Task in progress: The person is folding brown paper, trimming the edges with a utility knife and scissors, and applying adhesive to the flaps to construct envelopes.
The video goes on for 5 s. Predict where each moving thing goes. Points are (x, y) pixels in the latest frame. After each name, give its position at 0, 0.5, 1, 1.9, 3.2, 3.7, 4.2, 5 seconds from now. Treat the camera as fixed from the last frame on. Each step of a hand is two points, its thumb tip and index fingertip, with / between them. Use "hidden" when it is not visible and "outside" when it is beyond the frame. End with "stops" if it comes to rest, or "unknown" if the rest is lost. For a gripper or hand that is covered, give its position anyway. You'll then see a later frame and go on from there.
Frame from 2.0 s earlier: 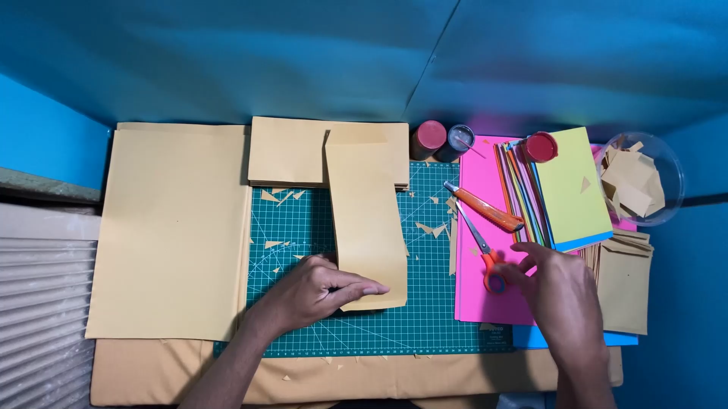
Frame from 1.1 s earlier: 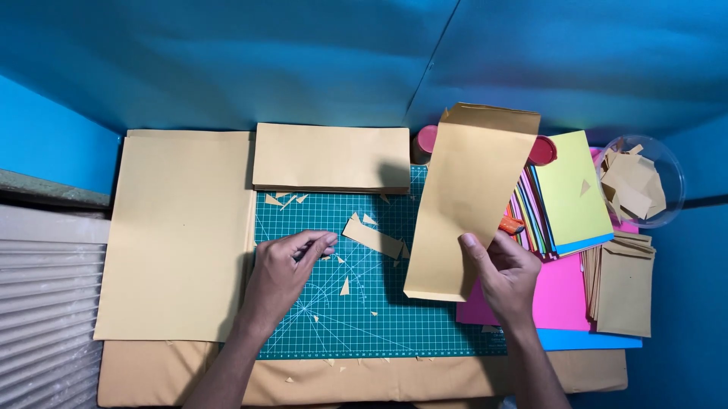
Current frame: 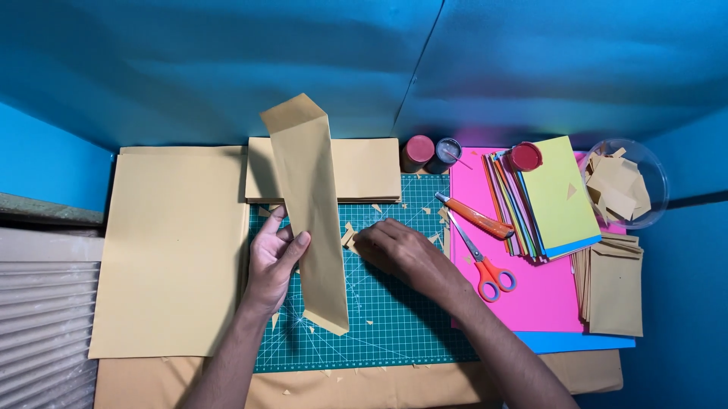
long brown paper envelope: (314, 214) (314, 213) (318, 216) (363, 236) (346, 222) (334, 226) (363, 273) (361, 306)
brown paper offcut strip: (356, 247) (373, 267) (495, 221) hidden hidden hidden hidden hidden
left hand: (306, 232)/(300, 201) (308, 234)/(301, 201) (311, 237)/(305, 204) (350, 262)/(338, 229) (329, 238)/(296, 200) (307, 226)/(256, 194) (331, 245)/(318, 214) (343, 243)/(343, 214)
right hand: (369, 254)/(358, 248) (374, 256)/(349, 241) (532, 220)/(531, 210) (487, 200)/(479, 204) (380, 285)/(383, 249) (397, 271)/(396, 234) (391, 266)/(391, 233) (380, 243)/(385, 214)

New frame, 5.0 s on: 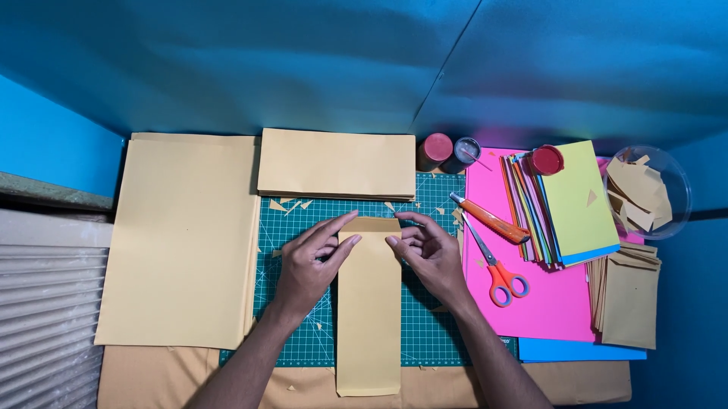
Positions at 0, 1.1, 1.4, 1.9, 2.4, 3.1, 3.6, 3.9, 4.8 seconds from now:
long brown paper envelope: (370, 307) (372, 310) (369, 310) (368, 317) (371, 324) (380, 307) (380, 305) (381, 307) (377, 314)
left hand: (354, 241)/(356, 212) (367, 250)/(362, 240) (366, 248)/(368, 238) (367, 254)/(347, 213) (370, 255)/(356, 211) (350, 243)/(341, 213) (357, 248)/(357, 223) (355, 239)/(360, 229) (352, 246)/(354, 241)
right hand: (391, 243)/(397, 213) (393, 246)/(396, 218) (391, 256)/(394, 219) (390, 241)/(387, 240) (385, 249)/(383, 249) (408, 232)/(404, 232) (410, 231)/(407, 230) (409, 231)/(406, 232) (400, 244)/(399, 241)

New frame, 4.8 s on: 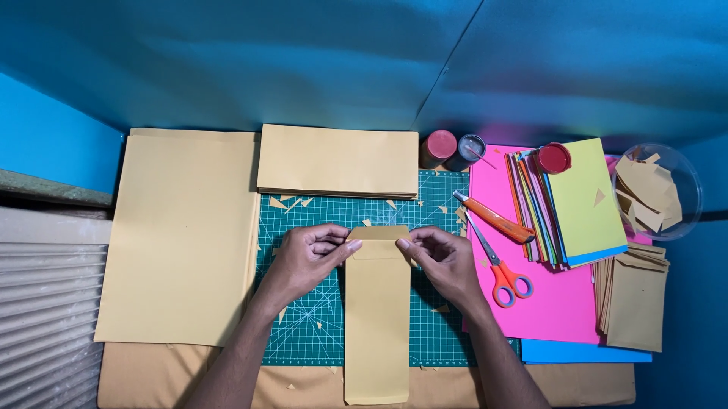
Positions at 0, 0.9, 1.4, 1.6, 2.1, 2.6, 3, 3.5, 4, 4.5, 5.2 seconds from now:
long brown paper envelope: (378, 315) (380, 336) (386, 328) (381, 327) (360, 316) (356, 321) (341, 316) (332, 319) (325, 315) stops
orange utility knife: (497, 219) (497, 219) (497, 219) (497, 219) (488, 209) (438, 232) (441, 227) (445, 235) (435, 285) (419, 285) (410, 278)
left hand: (354, 246)/(355, 240) (374, 266)/(374, 259) (356, 260)/(356, 257) (358, 259)/(356, 260) (337, 247)/(334, 235) (377, 272)/(368, 234) (370, 284)/(372, 235) (365, 292)/(371, 239) (341, 260)/(365, 240) (333, 265)/(361, 247) (364, 294)/(377, 255)
right hand: (402, 243)/(401, 241) (389, 261)/(385, 262) (403, 254)/(402, 255) (402, 256)/(399, 254) (495, 221)/(496, 206) (440, 251)/(433, 220) (443, 244)/(435, 233) (465, 241)/(425, 228) (445, 303)/(441, 282) (430, 298)/(427, 273) (419, 293)/(410, 264)

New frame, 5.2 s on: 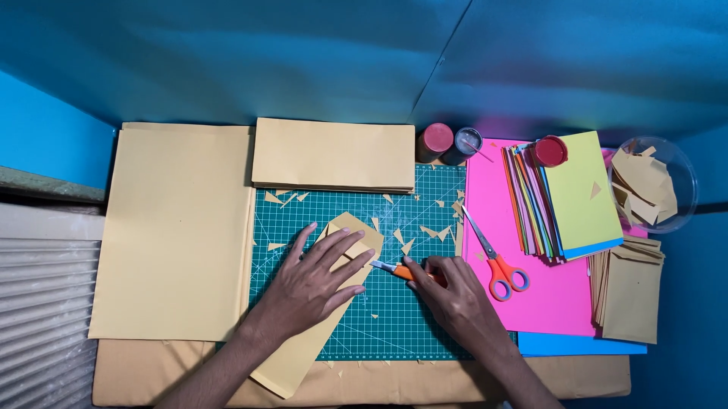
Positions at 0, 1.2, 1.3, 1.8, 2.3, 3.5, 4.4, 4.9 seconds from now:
orange utility knife: (406, 273) (411, 263) (414, 262) (406, 257) (399, 254) (415, 253) (392, 246) (390, 246)
left hand: (360, 289)/(373, 250) (362, 295)/(373, 251) (361, 295)/(372, 251) (362, 297)/(372, 251) (362, 297)/(373, 253) (361, 293)/(363, 255) (361, 293)/(355, 238) (358, 296)/(354, 242)
right hand: (415, 288)/(406, 259) (438, 275)/(410, 250) (444, 275)/(415, 249) (435, 276)/(408, 244) (428, 273)/(398, 241) (441, 271)/(418, 242) (416, 260)/(389, 234) (414, 262)/(389, 235)

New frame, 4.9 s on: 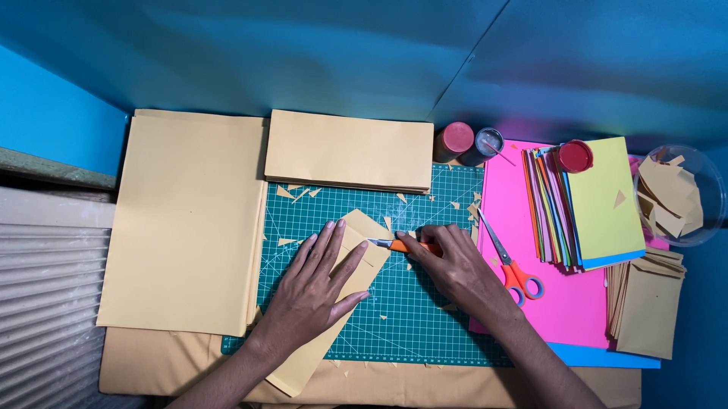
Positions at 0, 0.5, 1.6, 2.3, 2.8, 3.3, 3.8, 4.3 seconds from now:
orange utility knife: (403, 247) (400, 247) (391, 244) (394, 243) (391, 240) (392, 238) (389, 235) (388, 233)
right hand: (426, 263)/(402, 234) (423, 263)/(399, 236) (420, 263)/(388, 234) (420, 261)/(393, 228) (419, 259)/(391, 228) (418, 253)/(391, 225) (415, 247)/(385, 222) (416, 246)/(386, 219)

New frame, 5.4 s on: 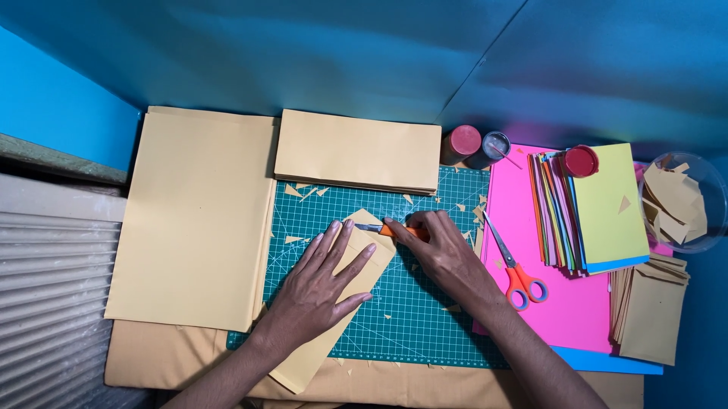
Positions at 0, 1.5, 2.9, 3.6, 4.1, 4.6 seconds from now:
long brown paper envelope: (336, 307) (335, 307) (325, 306) (322, 301) (324, 302) (330, 302)
left hand: (371, 297)/(375, 244) (371, 298)/(374, 245) (363, 278)/(354, 208) (364, 269)/(356, 208) (356, 260)/(352, 222) (354, 262)/(349, 226)

